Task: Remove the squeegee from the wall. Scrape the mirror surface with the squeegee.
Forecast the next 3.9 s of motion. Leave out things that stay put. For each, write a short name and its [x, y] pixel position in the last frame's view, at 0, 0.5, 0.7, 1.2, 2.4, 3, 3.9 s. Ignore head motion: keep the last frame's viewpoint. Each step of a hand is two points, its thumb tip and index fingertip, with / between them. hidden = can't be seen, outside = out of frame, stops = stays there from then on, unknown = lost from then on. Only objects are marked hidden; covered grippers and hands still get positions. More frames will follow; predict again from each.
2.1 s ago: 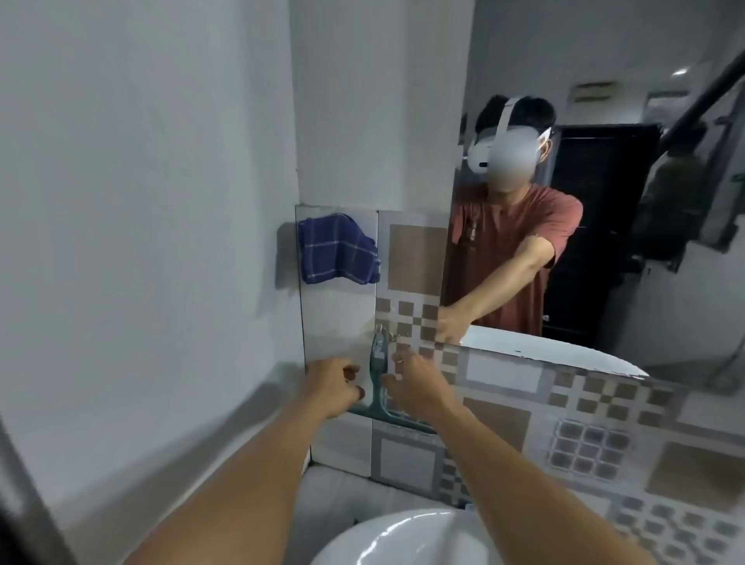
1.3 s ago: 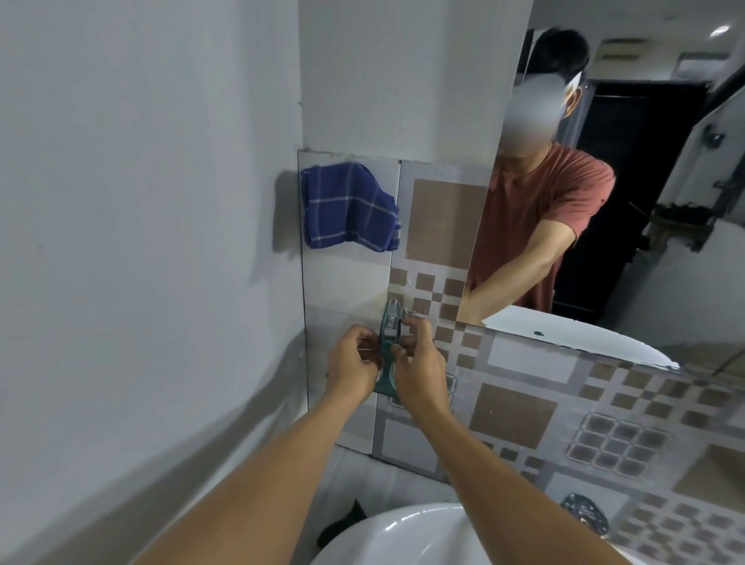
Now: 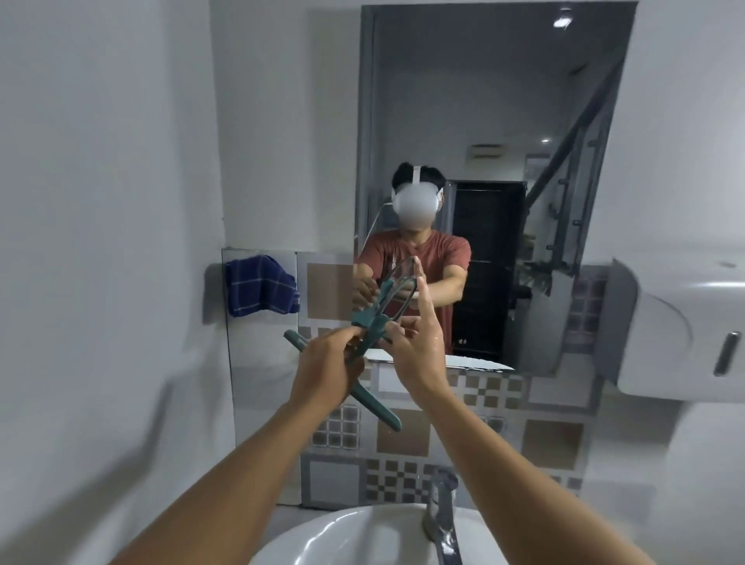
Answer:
teal squeegee: [355, 355] [408, 286] [421, 247] [419, 164] [460, 82] [502, 83] [575, 89]
left hand: [365, 353]/[365, 330] [405, 286]/[431, 268] [410, 246]/[438, 235] [401, 244]/[392, 215] [405, 283]/[405, 227] [405, 287]/[405, 230] [404, 289]/[404, 232]
right hand: [388, 326]/[423, 272] [455, 282]/[468, 241] [455, 262]/[459, 228] [455, 173]/[451, 148] [499, 92]/[485, 60] [544, 98]/[533, 63] [609, 118]/[611, 85]

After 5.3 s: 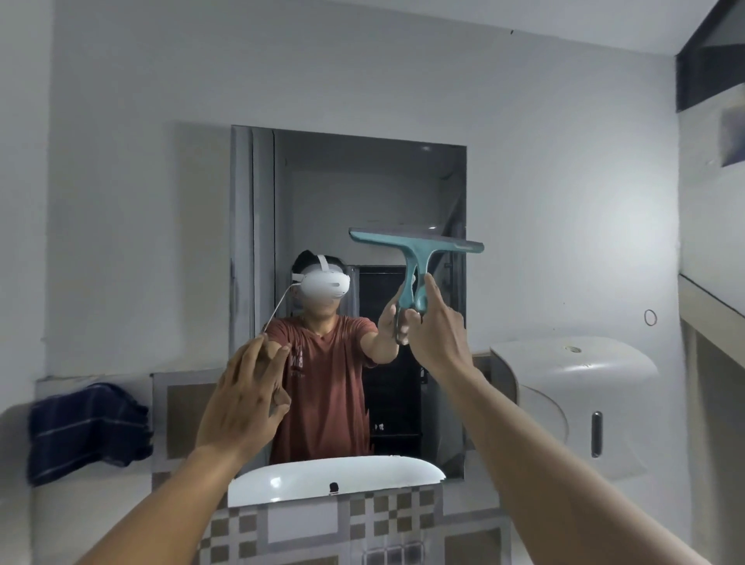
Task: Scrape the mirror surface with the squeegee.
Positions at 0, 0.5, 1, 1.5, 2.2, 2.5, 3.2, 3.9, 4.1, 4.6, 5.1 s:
teal squeegee: [420, 263] [387, 290] [343, 299] [314, 298] [295, 301] [315, 298] [363, 294] [423, 315] [428, 329] [418, 345] [385, 374]
left hand: [281, 416]/[283, 350] [278, 432]/[283, 363] [278, 440]/[276, 365] [273, 442]/[271, 381] [274, 448]/[266, 380] [273, 446]/[267, 380] [278, 410]/[273, 366] [285, 354]/[286, 311] [286, 356]/[284, 312] [277, 344]/[282, 305] [273, 344]/[280, 305]
right hand: [413, 307]/[428, 268] [347, 322]/[392, 297] [301, 331]/[346, 304] [270, 338]/[303, 309] [310, 344]/[307, 303] [355, 322]/[338, 287] [407, 317]/[384, 283] [451, 354]/[440, 312] [446, 378]/[442, 333] [411, 397]/[425, 347] [351, 412]/[386, 377]

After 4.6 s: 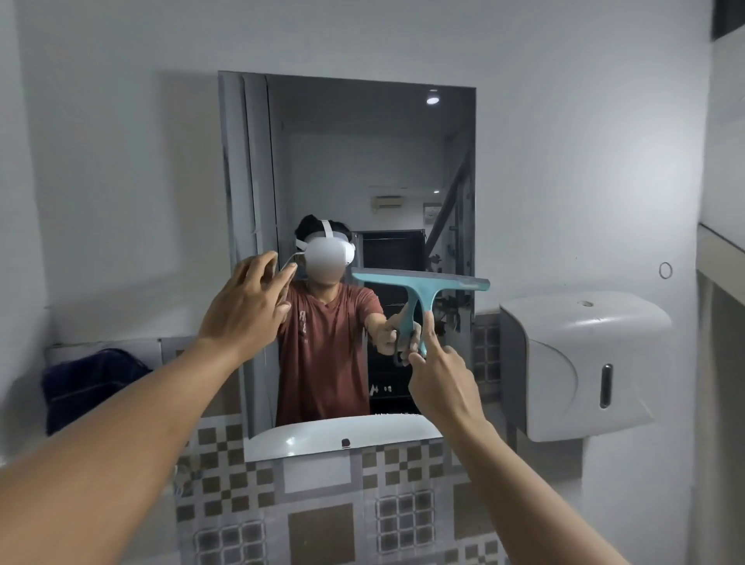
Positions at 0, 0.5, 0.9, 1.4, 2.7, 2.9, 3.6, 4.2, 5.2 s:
teal squeegee: [426, 303] [393, 333] [349, 356] [319, 379] [437, 366] [434, 379] [418, 407] [392, 423] [303, 453]
left hand: [282, 306]/[285, 267] [278, 306]/[283, 266] [269, 281]/[269, 264] [267, 283]/[268, 265] [285, 322]/[288, 283] [285, 322]/[286, 284] [285, 319]/[283, 283] [287, 317]/[278, 284] [289, 318]/[281, 267]
right hand: [420, 354]/[434, 305] [359, 371]/[393, 336] [316, 406]/[348, 359] [303, 434]/[329, 384] [451, 416]/[451, 366] [435, 435]/[447, 383] [391, 457]/[422, 403] [346, 450]/[395, 414] [263, 516]/[305, 454]

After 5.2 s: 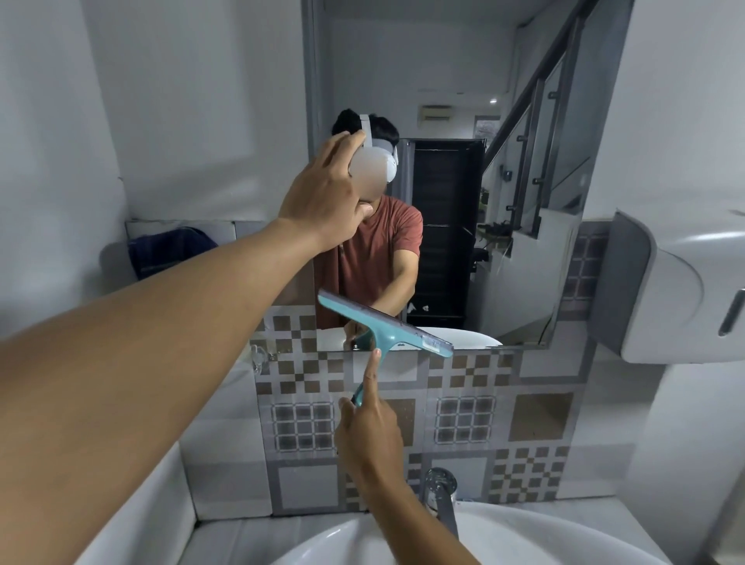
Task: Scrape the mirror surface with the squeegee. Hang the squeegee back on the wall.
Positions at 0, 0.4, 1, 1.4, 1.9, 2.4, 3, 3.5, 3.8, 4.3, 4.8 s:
teal squeegee: [380, 347] [382, 365] [384, 376] [388, 399] [414, 411] [430, 399] [289, 447] [234, 452] [221, 440] [232, 410] [247, 407]
left hand: [369, 208]/[363, 146] [365, 226]/[369, 176] [364, 252]/[371, 196] [363, 253]/[370, 198] [389, 311]/[402, 282] [449, 388]/[461, 371] [328, 386]/[331, 367] [261, 377]/[262, 340] [245, 377]/[243, 321] [246, 369]/[245, 318] [252, 389]/[251, 342]
right hand: [342, 398]/[383, 348] [381, 427]/[390, 365] [380, 441]/[393, 373] [382, 447]/[389, 391] [425, 436]/[427, 416] [471, 402]/[469, 365] [357, 346]/[362, 322] [288, 353]/[278, 306] [270, 357]/[263, 315] [264, 369]/[257, 315] [274, 376]/[260, 335]

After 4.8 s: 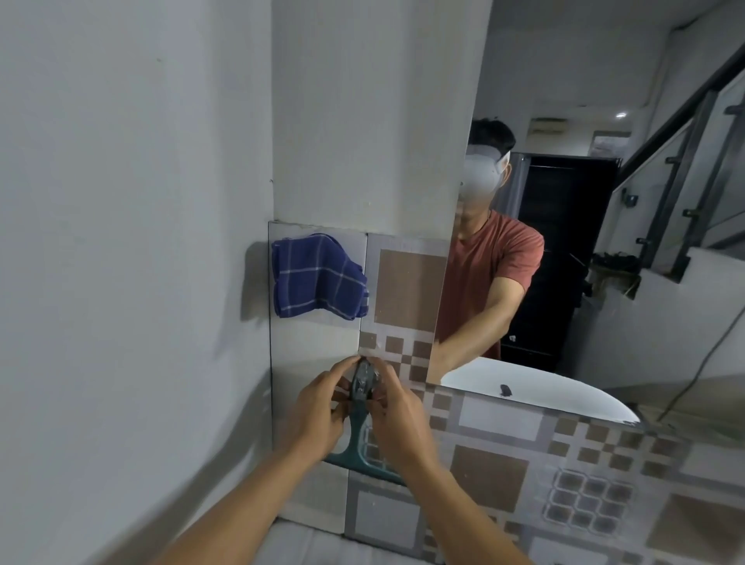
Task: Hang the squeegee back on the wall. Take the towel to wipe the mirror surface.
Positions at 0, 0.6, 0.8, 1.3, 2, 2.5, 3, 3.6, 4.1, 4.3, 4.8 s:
teal squeegee: [356, 433] [357, 440] [357, 445] [362, 462] [362, 462] [362, 462] [362, 462] [362, 462] hidden hidden hidden
blue plaid towel: [319, 276] [319, 276] [319, 276] [319, 276] [317, 276] [337, 281] [430, 265] [589, 170] [638, 8] [631, 24] outside
left hand: [352, 406]/[358, 357] [348, 421]/[355, 369] [351, 425]/[357, 373] [312, 295]/[309, 277] [293, 240]/[301, 240] [307, 254]/[319, 242] [410, 220]/[411, 206] [612, 93]/[603, 103] outside outside [544, 148]/[535, 71]
right hand: [377, 398]/[370, 353] [372, 416]/[369, 365] [370, 419]/[372, 369] [370, 292]/[369, 266] [340, 270]/[344, 264] [351, 270]/[358, 258] [455, 232]/[455, 223] [690, 128]/[674, 105] [617, 70]/outside [620, 64]/outside outside

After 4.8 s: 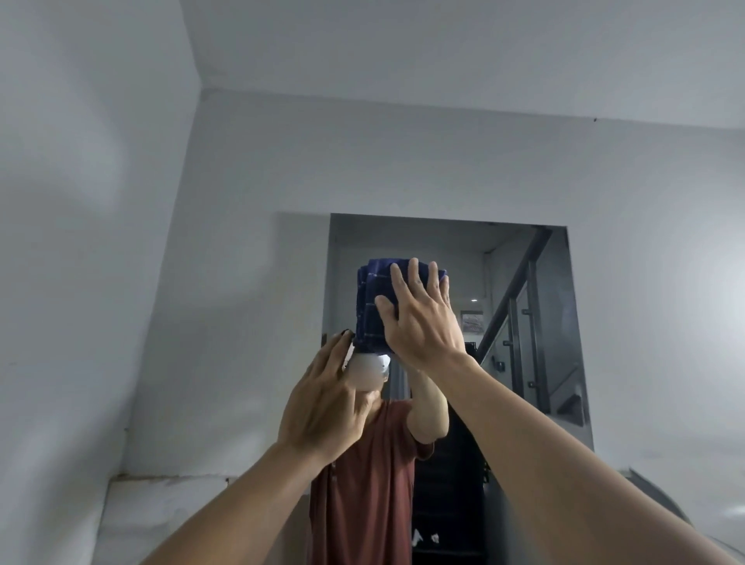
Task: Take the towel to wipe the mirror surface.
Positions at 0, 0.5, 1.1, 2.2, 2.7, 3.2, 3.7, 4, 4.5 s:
blue plaid towel: [398, 304] [382, 266] [375, 263] [520, 255] [546, 297] [492, 300] [402, 296] [369, 310] [381, 371]
left hand: [374, 390]/[358, 337] [374, 394]/[358, 345] [419, 444]/[396, 372] [419, 448]/[395, 375] [415, 447]/[394, 372] [412, 450]/[390, 390] [383, 528]/[374, 440] [380, 525]/[370, 440] [374, 535]/[358, 450]
right hand: [384, 296]/[399, 262] [358, 255]/[368, 219] [340, 259]/[349, 223] [499, 242]/[508, 212] [533, 286]/[549, 262] [468, 292]/[487, 262] [373, 291]/[380, 258] [334, 319]/[335, 282] [356, 385]/[339, 350]

